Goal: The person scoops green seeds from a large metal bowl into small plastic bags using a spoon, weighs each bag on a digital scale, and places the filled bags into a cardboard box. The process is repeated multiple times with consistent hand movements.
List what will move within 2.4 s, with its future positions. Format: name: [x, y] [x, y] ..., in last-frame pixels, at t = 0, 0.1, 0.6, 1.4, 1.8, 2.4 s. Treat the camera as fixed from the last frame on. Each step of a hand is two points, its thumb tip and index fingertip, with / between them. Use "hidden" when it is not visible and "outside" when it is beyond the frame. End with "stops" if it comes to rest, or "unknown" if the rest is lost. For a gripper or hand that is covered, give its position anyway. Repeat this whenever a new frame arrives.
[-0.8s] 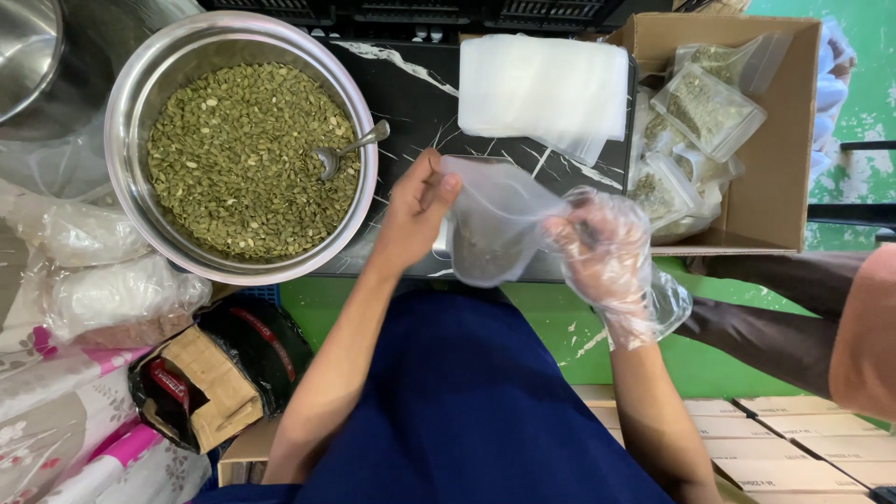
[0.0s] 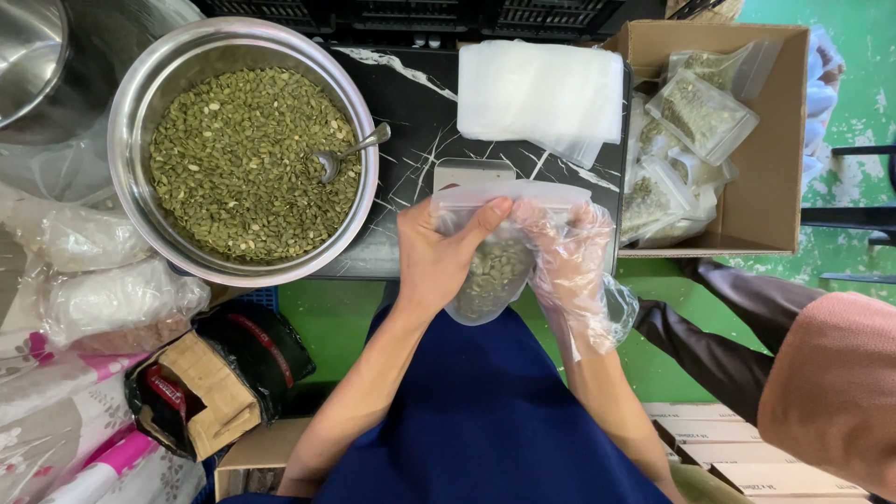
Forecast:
small clear plastic bag of green seeds: [496, 249] [491, 249] [495, 243] [728, 160] [712, 162] [712, 162]
left hand: [521, 205]/[504, 218] [515, 201]/[497, 223] [504, 218]/[489, 221] [405, 153]/[447, 123] [527, 198]/[543, 182] [524, 255]/[523, 227]
right hand: [505, 204]/[527, 221] [514, 209]/[536, 223] [497, 211]/[505, 216] [744, 207]/[736, 209] [598, 205]/[598, 200] [554, 260]/[552, 242]

